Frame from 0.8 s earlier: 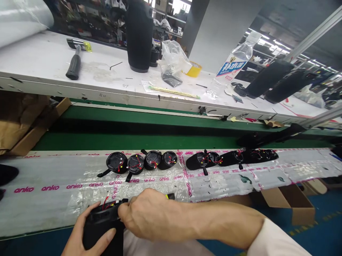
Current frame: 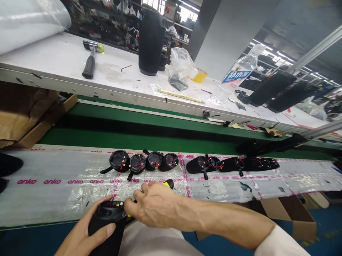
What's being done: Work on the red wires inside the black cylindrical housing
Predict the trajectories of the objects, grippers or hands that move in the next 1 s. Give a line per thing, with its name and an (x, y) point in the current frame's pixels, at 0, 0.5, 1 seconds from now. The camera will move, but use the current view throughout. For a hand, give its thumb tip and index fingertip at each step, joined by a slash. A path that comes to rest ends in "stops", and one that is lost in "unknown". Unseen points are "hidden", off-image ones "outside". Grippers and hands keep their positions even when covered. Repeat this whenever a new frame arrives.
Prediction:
left hand: (110, 220)/(111, 197) (112, 220)/(113, 199) (117, 216)/(114, 198)

